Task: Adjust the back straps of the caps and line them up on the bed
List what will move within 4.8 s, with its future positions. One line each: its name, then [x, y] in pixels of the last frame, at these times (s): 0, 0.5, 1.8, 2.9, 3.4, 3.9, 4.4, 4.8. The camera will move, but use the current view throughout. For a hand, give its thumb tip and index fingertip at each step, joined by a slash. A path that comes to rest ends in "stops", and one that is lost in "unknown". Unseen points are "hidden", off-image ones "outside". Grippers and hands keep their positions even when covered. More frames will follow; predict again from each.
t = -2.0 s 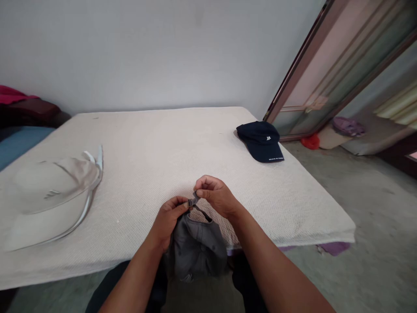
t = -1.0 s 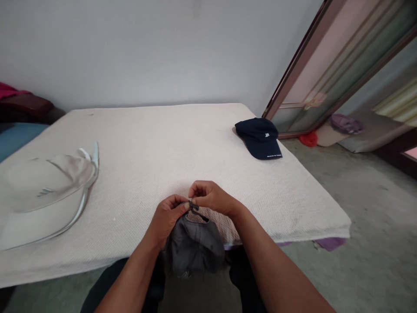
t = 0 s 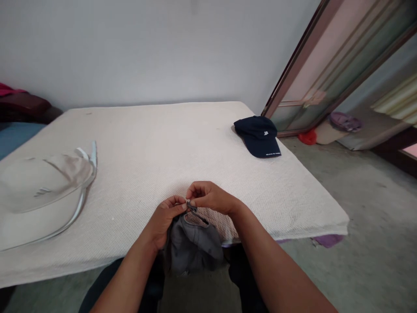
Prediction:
left hand: [190, 206]/[184, 203] [191, 206]/[188, 204] [191, 206]/[187, 203] [187, 204]/[183, 201] [182, 202]/[183, 205] [181, 200]/[180, 201] [185, 200]/[181, 202] [186, 201]/[181, 201]
right hand: [191, 205]/[189, 200] [192, 206]/[189, 202] [189, 202]/[189, 199] [188, 204]/[190, 201] [186, 201]/[190, 201] [182, 202]/[185, 201] [187, 197]/[188, 194] [191, 196]/[192, 194]

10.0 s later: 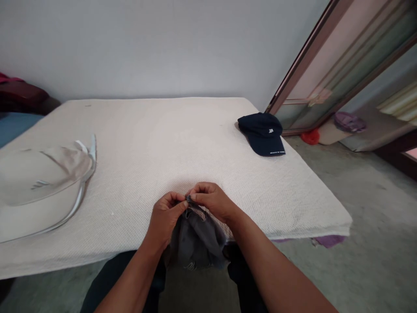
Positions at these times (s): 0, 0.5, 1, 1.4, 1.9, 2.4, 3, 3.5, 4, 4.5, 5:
gray cap with white lettering: [197, 238] [198, 239] [200, 240] [201, 241] [202, 239] [204, 243] stops
left hand: [189, 201]/[183, 201] [191, 201]/[186, 196] [196, 203]/[195, 205] [195, 203]/[195, 203] [193, 202]/[190, 201] [197, 210]/[195, 209] [201, 214]/[200, 214] [201, 215]/[200, 216] [202, 215]/[197, 216] [199, 214]/[196, 216] [196, 217]/[195, 217]
right hand: [191, 197]/[192, 198] [195, 191]/[197, 194] [197, 187]/[198, 191] [198, 185]/[200, 189] [200, 195]/[202, 193] [203, 210]/[201, 205] [207, 216]/[202, 210] [205, 214]/[203, 208] [201, 211]/[201, 206] [199, 211]/[199, 208] [201, 213]/[196, 207]

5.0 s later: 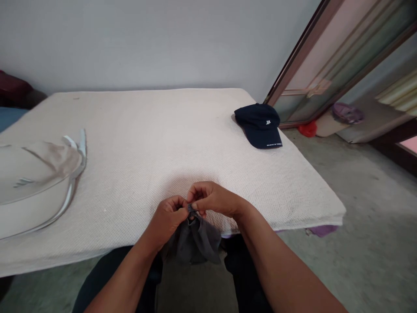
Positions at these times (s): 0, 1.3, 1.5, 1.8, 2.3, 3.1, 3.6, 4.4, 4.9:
left hand: [190, 211]/[189, 212] [198, 216]/[197, 216] [199, 216]/[198, 216] [200, 216]/[198, 218] [200, 217]/[197, 218] [197, 206]/[190, 202] [195, 203]/[190, 203] [195, 202]/[189, 203] [195, 205]/[193, 205]
right hand: [194, 208]/[189, 202] [204, 218]/[199, 213] [206, 218]/[201, 213] [205, 217]/[202, 214] [203, 215]/[199, 210] [200, 202]/[200, 197] [200, 203]/[200, 200] [198, 203]/[197, 200] [200, 203]/[198, 202]

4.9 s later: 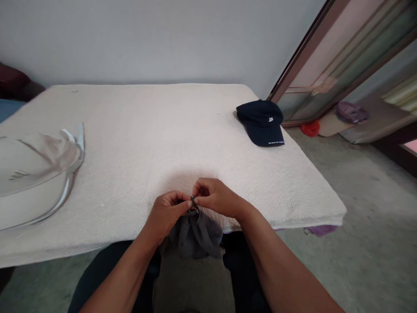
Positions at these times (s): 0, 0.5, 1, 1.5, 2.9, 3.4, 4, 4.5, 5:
left hand: [194, 201]/[191, 202] [193, 202]/[192, 205] [193, 203]/[191, 207] [192, 205]/[190, 208] [188, 203]/[182, 206] [182, 199]/[181, 202] [188, 197]/[185, 199] [191, 197]/[187, 203] [185, 197]/[179, 202]
right hand: [198, 200]/[196, 199] [197, 202]/[194, 200] [198, 203]/[192, 199] [199, 203]/[191, 202] [192, 207]/[187, 198] [189, 203]/[192, 196] [192, 205]/[192, 198] stops

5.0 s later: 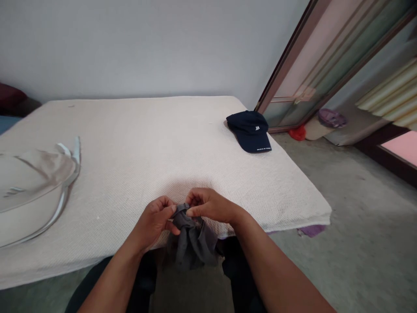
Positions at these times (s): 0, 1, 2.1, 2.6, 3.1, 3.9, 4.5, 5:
gray cap with white lettering: [193, 240] [181, 218] [169, 182] [210, 131] [215, 130] [211, 134] stops
cream cap with small logo: [29, 194] [29, 194] [29, 194] [29, 194] [29, 194] [29, 194] [11, 197] [5, 160]
left hand: [179, 205]/[174, 211] [153, 179]/[164, 183] [126, 175]/[135, 164] [155, 176]/[162, 172] [163, 184]/[166, 180] [101, 218]/[98, 217] outside outside
right hand: [188, 213]/[189, 207] [200, 182]/[196, 179] [210, 170]/[203, 167] [228, 138]/[230, 139] [230, 138]/[232, 140] [225, 177]/[224, 175] [222, 177]/[221, 175] [200, 171]/[200, 171]

